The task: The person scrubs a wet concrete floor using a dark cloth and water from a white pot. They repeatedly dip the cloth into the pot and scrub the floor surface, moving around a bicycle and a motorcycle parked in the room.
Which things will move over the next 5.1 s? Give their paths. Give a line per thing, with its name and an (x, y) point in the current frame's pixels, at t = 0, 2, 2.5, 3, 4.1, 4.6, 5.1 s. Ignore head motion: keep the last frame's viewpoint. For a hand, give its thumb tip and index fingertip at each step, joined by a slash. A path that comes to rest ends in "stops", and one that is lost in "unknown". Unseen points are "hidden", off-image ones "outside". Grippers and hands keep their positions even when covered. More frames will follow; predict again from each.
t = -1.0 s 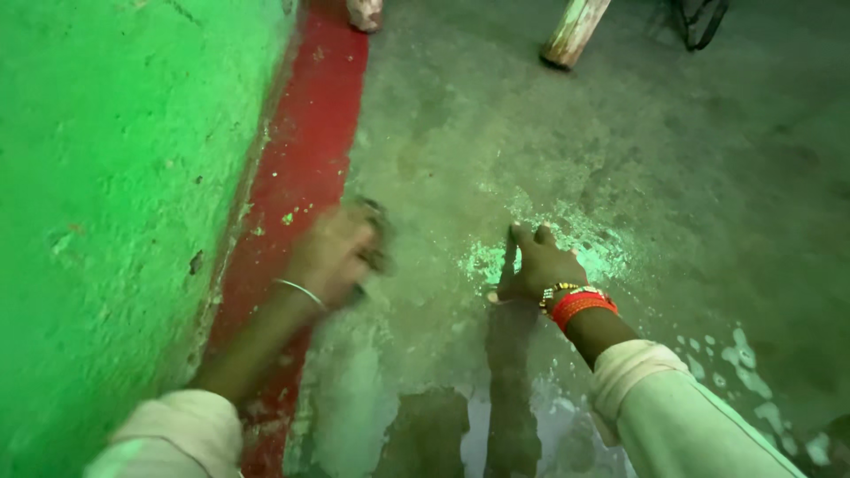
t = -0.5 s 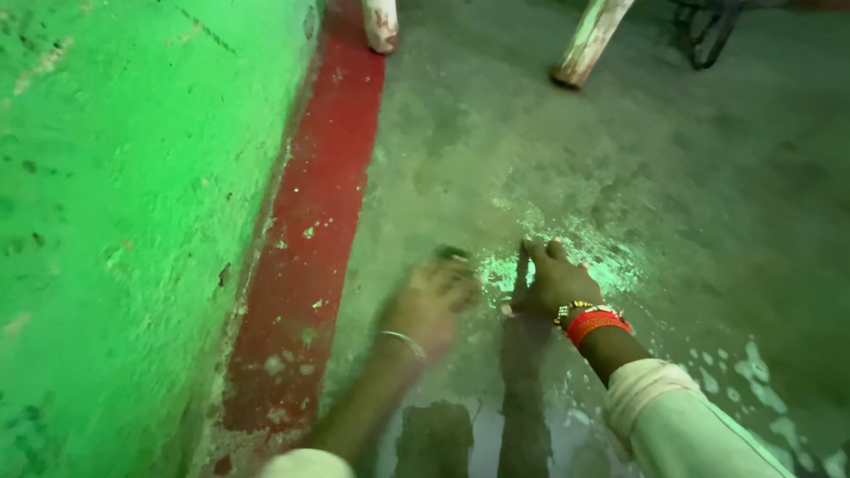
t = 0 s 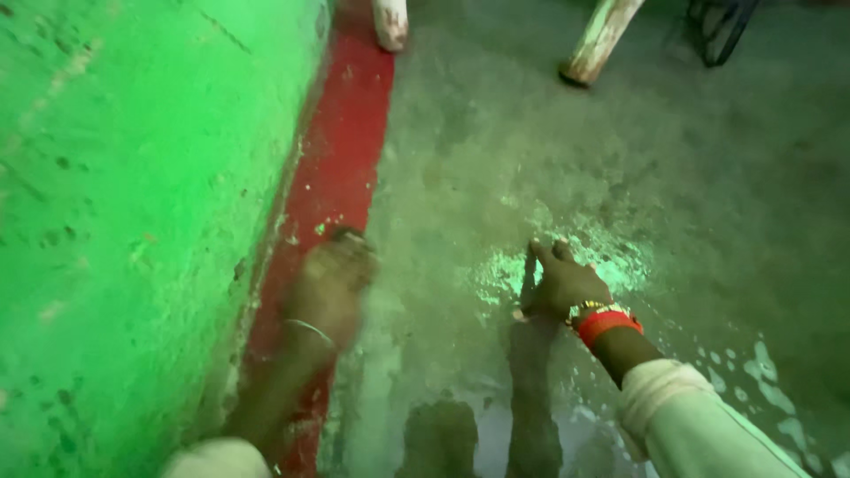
dark wet cloth: (345, 244) (549, 265) (423, 218) (746, 372) (644, 261) (759, 308) (638, 309)
left hand: (350, 284)/(380, 259) (565, 300)/(558, 259) (436, 209)/(443, 168) (695, 367)/(701, 355) (675, 212)/(664, 212) (761, 298)/(786, 284) (669, 273)/(638, 264)
right hand: (521, 320)/(535, 241) (620, 340)/(651, 265) (714, 389)/(738, 300) (734, 403)/(767, 326) outside outside outside

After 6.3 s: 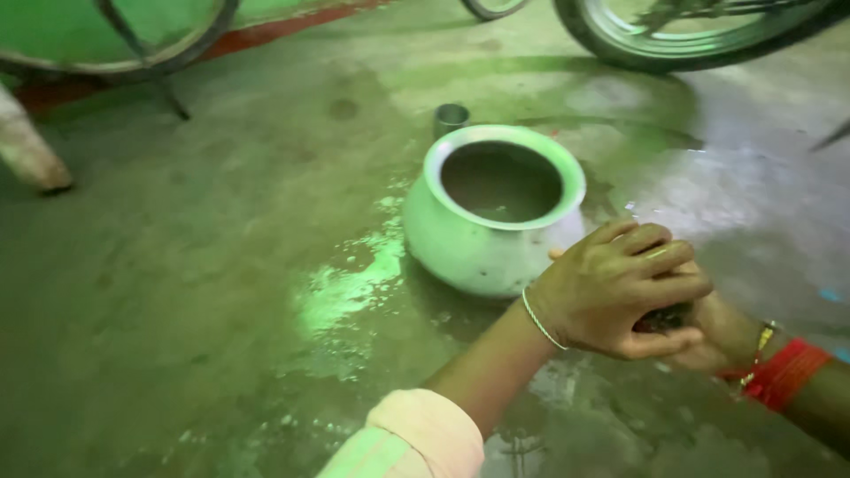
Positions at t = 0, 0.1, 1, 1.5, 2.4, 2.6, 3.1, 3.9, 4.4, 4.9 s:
dark wet cloth: (661, 319) (696, 323) (648, 262) (520, 204) (605, 292) (612, 290) (593, 276) (617, 198) (581, 223) (588, 216)
white metal water pot: (494, 212) (494, 212) (494, 212) (486, 236) (589, 273) (596, 265) stops
left hand: (687, 333)/(685, 291) (723, 332)/(713, 298) (621, 163)/(630, 193) (513, 278)/(478, 272) (575, 283)/(541, 292) (588, 272)/(583, 269) (586, 211)/(590, 229) (577, 209)/(609, 247) (601, 192)/(589, 217) (604, 193)/(589, 215)
right hand: (636, 247)/(600, 266) (677, 231)/(637, 247) (649, 217)/(631, 231) (511, 169)/(515, 166) (622, 285)/(624, 285) (644, 319)/(648, 318) (600, 282)/(591, 265) (680, 117)/(636, 134) (615, 213)/(593, 224) (613, 209)/(599, 229)

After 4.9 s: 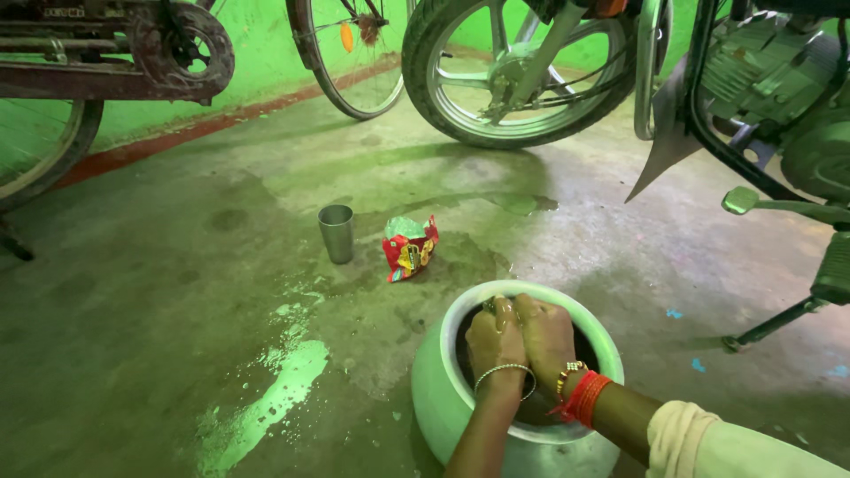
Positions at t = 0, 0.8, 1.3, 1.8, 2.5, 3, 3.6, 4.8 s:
dark wet cloth: (502, 312) (366, 309) outside outside outside outside outside hidden
left hand: (510, 293)/(503, 310) (377, 298)/(359, 282) outside outside outside outside outside unknown
right hand: (521, 301)/(515, 320) (407, 261)/(392, 278) (112, 440)/(126, 430) outside outside outside outside outside

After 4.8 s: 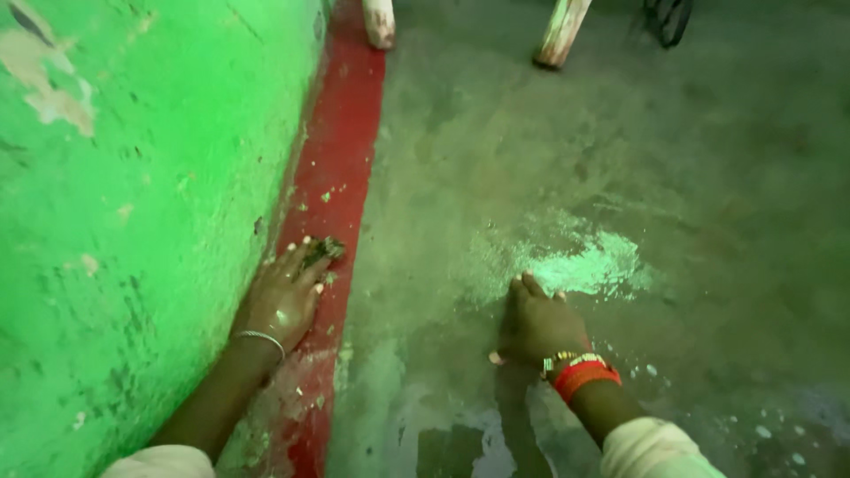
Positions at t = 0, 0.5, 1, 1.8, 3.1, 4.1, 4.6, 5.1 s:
dark wet cloth: (316, 258) (368, 293) (406, 314) (304, 318) (382, 254) (638, 317) (476, 191) (732, 333)
left hand: (321, 278)/(327, 245) (368, 321)/(386, 293) (388, 355)/(409, 317) (299, 346)/(308, 306) (386, 260)/(384, 230) (660, 320)/(676, 285) (473, 205)/(479, 185) (712, 337)/(724, 330)
right hand: (496, 360)/(518, 276) (497, 363)/(517, 277) (499, 363)/(516, 280) (501, 364)/(521, 280) (751, 428)/(758, 331) (784, 447)/(799, 355) (775, 437)/(785, 344) (772, 410)/(792, 356)

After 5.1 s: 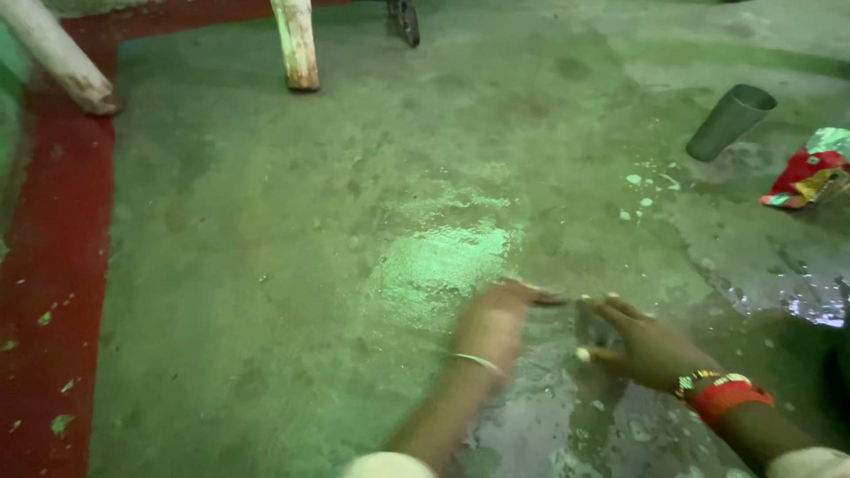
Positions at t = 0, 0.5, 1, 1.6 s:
dark wet cloth: (529, 300) (528, 285) (257, 260) (470, 258)
left hand: (513, 312)/(524, 299) (534, 316)/(531, 290) (272, 256)/(261, 226) (476, 214)/(473, 206)
right hand: (583, 358)/(587, 297) (582, 364)/(594, 292) (595, 358)/(607, 271) (706, 319)/(673, 287)

